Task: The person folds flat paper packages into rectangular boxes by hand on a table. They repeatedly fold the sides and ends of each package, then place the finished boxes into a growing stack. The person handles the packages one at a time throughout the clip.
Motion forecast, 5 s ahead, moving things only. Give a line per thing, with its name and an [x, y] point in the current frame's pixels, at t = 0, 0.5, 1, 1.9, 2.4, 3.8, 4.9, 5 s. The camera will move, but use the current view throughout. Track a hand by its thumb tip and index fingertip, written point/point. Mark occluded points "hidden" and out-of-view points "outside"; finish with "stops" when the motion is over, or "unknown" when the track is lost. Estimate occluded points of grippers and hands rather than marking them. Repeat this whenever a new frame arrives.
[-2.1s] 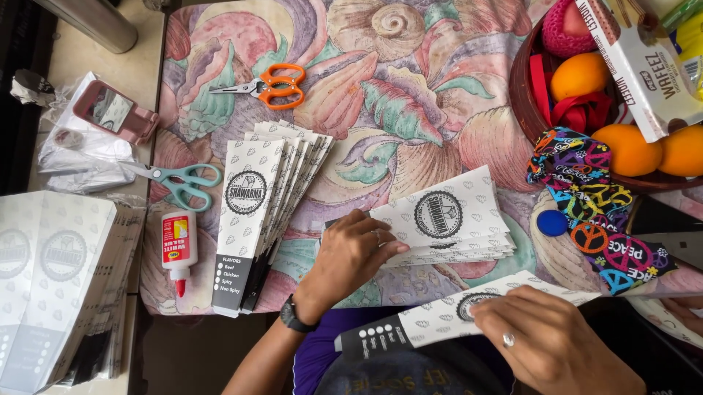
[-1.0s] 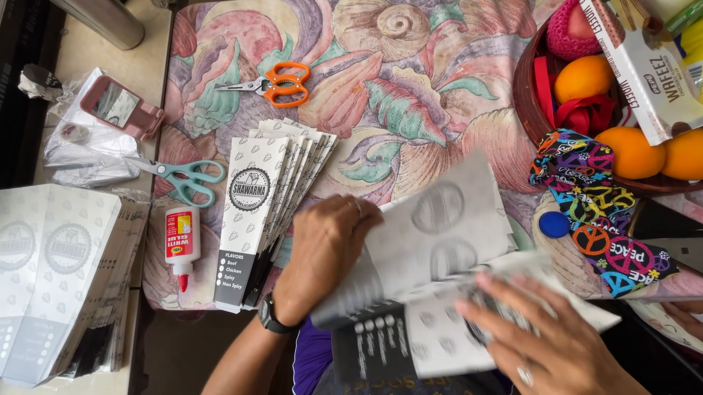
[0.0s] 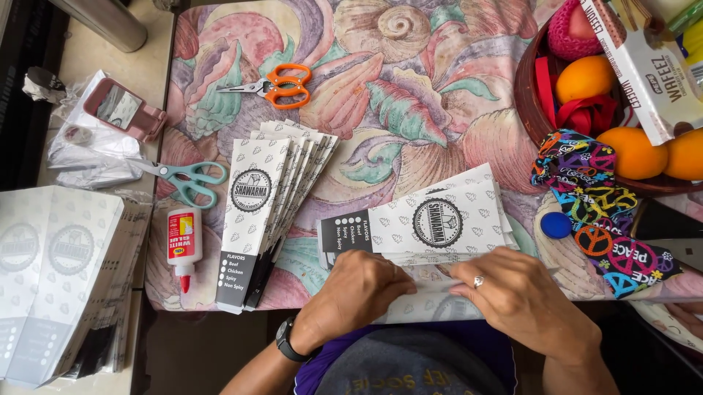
bunch of white shawarma paper sleeves: [431, 296] [431, 293] [467, 339] [461, 327] [433, 296] [445, 304] [465, 323] [477, 338]
white shawarma paper sleeve: hidden hidden [428, 216] [423, 219] [421, 229] hidden hidden hidden
white shawarma paper sleeve: hidden hidden hidden hidden hidden hidden [426, 235] [421, 220]
left hand: [417, 286]/[410, 286] [419, 295]/[412, 293] [379, 202]/[376, 203] [400, 250]/[388, 246] [417, 286]/[404, 287] [402, 276]/[396, 268] [375, 215]/[373, 214] [370, 201]/[366, 197]
right hand: [451, 284]/[458, 280] [449, 291]/[464, 282] [516, 383]/[515, 377] [504, 331]/[490, 329] [457, 276]/[465, 282] [480, 286]/[485, 296] [504, 340]/[486, 311] [534, 374]/[507, 348]

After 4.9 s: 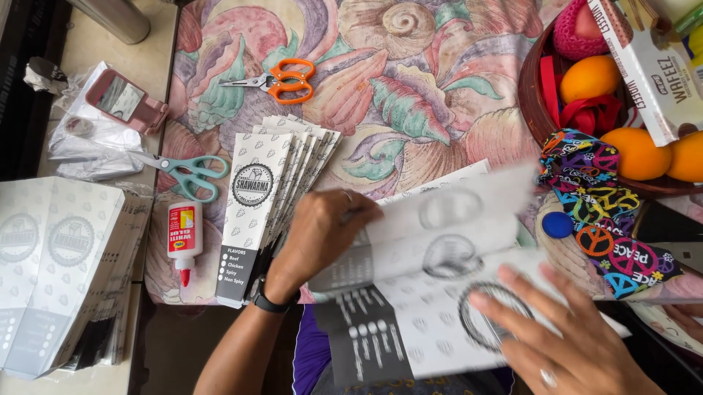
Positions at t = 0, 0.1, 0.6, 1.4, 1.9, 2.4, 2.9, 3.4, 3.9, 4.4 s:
bunch of white shawarma paper sleeves: [467, 320] [478, 336] [498, 225] [438, 223] stops
white shawarma paper sleeve: [428, 233] [424, 218] [427, 195] hidden hidden hidden hidden hidden hidden hidden
left hand: [377, 212]/[376, 211] [373, 197]/[369, 194] [376, 252]/[376, 235] [427, 262]/[433, 208] [423, 252]/[432, 212] stops
right hand: [505, 338]/[488, 309] [535, 373]/[508, 347] [555, 237]/[515, 233] [517, 252]/[519, 249] [481, 263]/[480, 255] [495, 261]/[494, 255] [464, 269]/[471, 257] [488, 257]/[498, 253] [494, 258]/[496, 250] [495, 253]/[508, 252]

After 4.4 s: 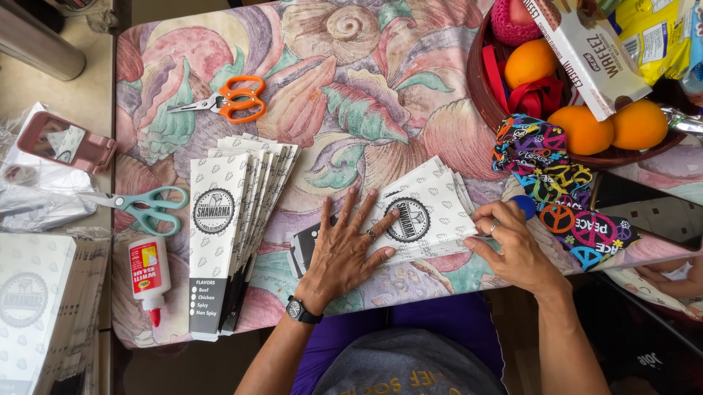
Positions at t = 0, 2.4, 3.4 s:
bunch of white shawarma paper sleeves: [404, 221] [558, 170] [399, 220]
left hand: [397, 251]/[399, 210] [438, 261]/[448, 214] [397, 265]/[405, 233]
right hand: [465, 243]/[477, 240] [693, 202]/[640, 171] [398, 286]/[408, 240]

